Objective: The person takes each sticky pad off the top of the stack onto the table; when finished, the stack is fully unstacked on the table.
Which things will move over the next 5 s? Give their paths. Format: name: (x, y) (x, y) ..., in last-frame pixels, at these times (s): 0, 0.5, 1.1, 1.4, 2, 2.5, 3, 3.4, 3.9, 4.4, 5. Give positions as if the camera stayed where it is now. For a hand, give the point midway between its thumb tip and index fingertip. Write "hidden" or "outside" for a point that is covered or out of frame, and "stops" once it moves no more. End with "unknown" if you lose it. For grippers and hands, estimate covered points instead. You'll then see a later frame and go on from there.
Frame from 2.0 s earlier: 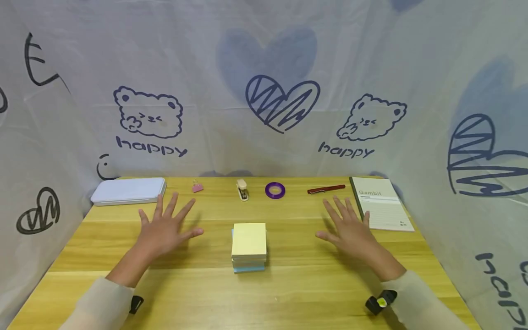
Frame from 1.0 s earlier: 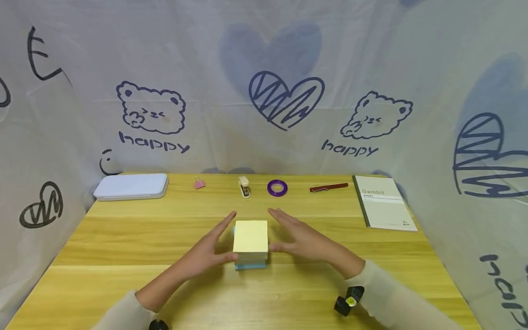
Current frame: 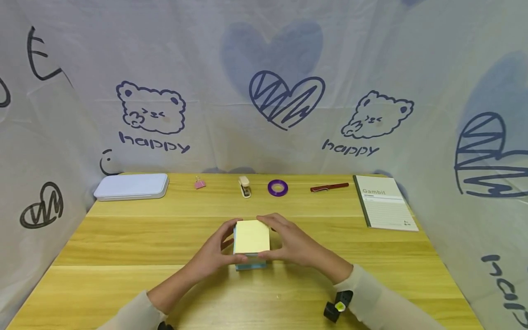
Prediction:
yellow sticky pad: (252, 237) (272, 224) (284, 210) stops
blue sticky pad: hidden (250, 240) (250, 240) (250, 240) (250, 240) (250, 240) (250, 240) (250, 240) (251, 238) (264, 232) (300, 212)
right hand: (256, 232) (273, 220) (285, 207) (285, 208) (285, 209) (279, 215) (260, 233) (254, 235) (255, 234) (266, 227) (301, 209)

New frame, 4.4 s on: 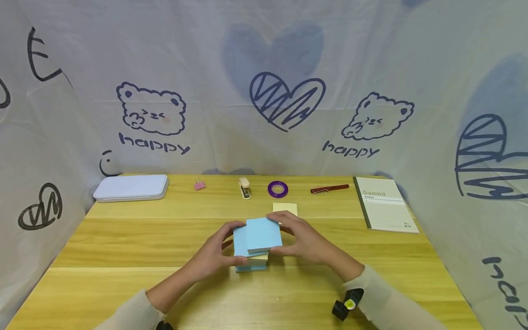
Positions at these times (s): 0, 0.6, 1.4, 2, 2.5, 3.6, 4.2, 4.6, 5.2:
blue sticky pad: (264, 234) (300, 213) (316, 213) stops
blue sticky pad: (242, 243) (242, 243) (242, 243) (242, 243) (242, 243) (250, 242) (255, 240) (278, 234) (330, 218)
right hand: (266, 229) (301, 211) (314, 211) (314, 209) (299, 212) (254, 235) (259, 234) (280, 229) (330, 215)

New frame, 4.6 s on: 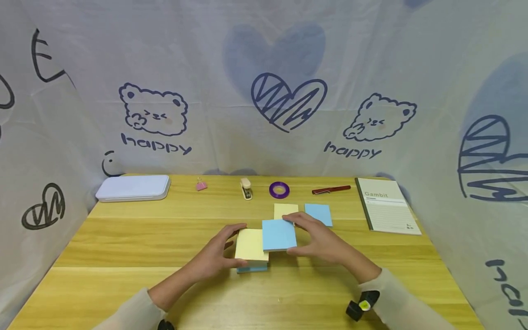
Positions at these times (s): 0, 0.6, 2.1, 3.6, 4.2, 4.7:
blue sticky pad: (279, 235) (331, 219) (349, 215) stops
yellow sticky pad: (251, 245) (251, 245) (251, 245) (252, 245) (253, 244) (278, 239)
right hand: (282, 230) (331, 216) (339, 212) (258, 241) (261, 240) (282, 235)

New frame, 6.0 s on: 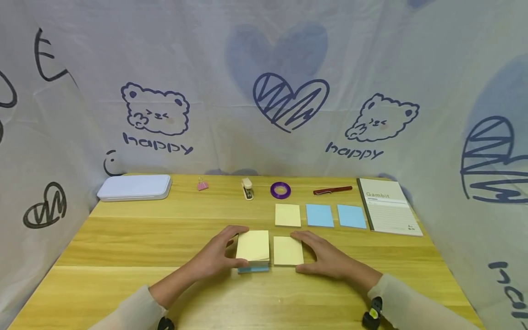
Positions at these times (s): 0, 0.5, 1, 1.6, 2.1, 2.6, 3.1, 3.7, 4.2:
yellow sticky pad: (252, 246) (252, 246) (252, 246) (253, 245) (253, 245) (275, 242) (312, 240) (324, 250) (324, 250)
right hand: (289, 245) (282, 241) (264, 240) (256, 241) (256, 241) (276, 238) (311, 235) (321, 244) (321, 245)

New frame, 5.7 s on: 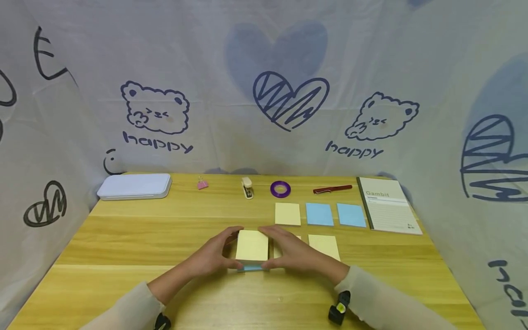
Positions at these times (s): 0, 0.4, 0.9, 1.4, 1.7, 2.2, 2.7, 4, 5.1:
yellow sticky pad: (252, 246) (252, 245) (259, 244) (292, 244) (326, 243) (360, 248) stops
right hand: (258, 241) (256, 241) (263, 240) (294, 238) (324, 237) (356, 242) (355, 246) (308, 230) (254, 242)

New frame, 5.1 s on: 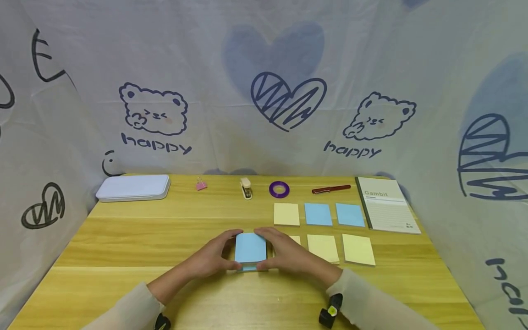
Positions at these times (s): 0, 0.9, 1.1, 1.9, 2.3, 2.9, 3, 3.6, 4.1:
blue sticky pad: (251, 247) (283, 274) (287, 287) (289, 291) stops
right hand: (253, 243) (284, 267) (287, 278) (288, 282) (285, 266) (261, 242) (257, 243) (254, 244) (259, 242)

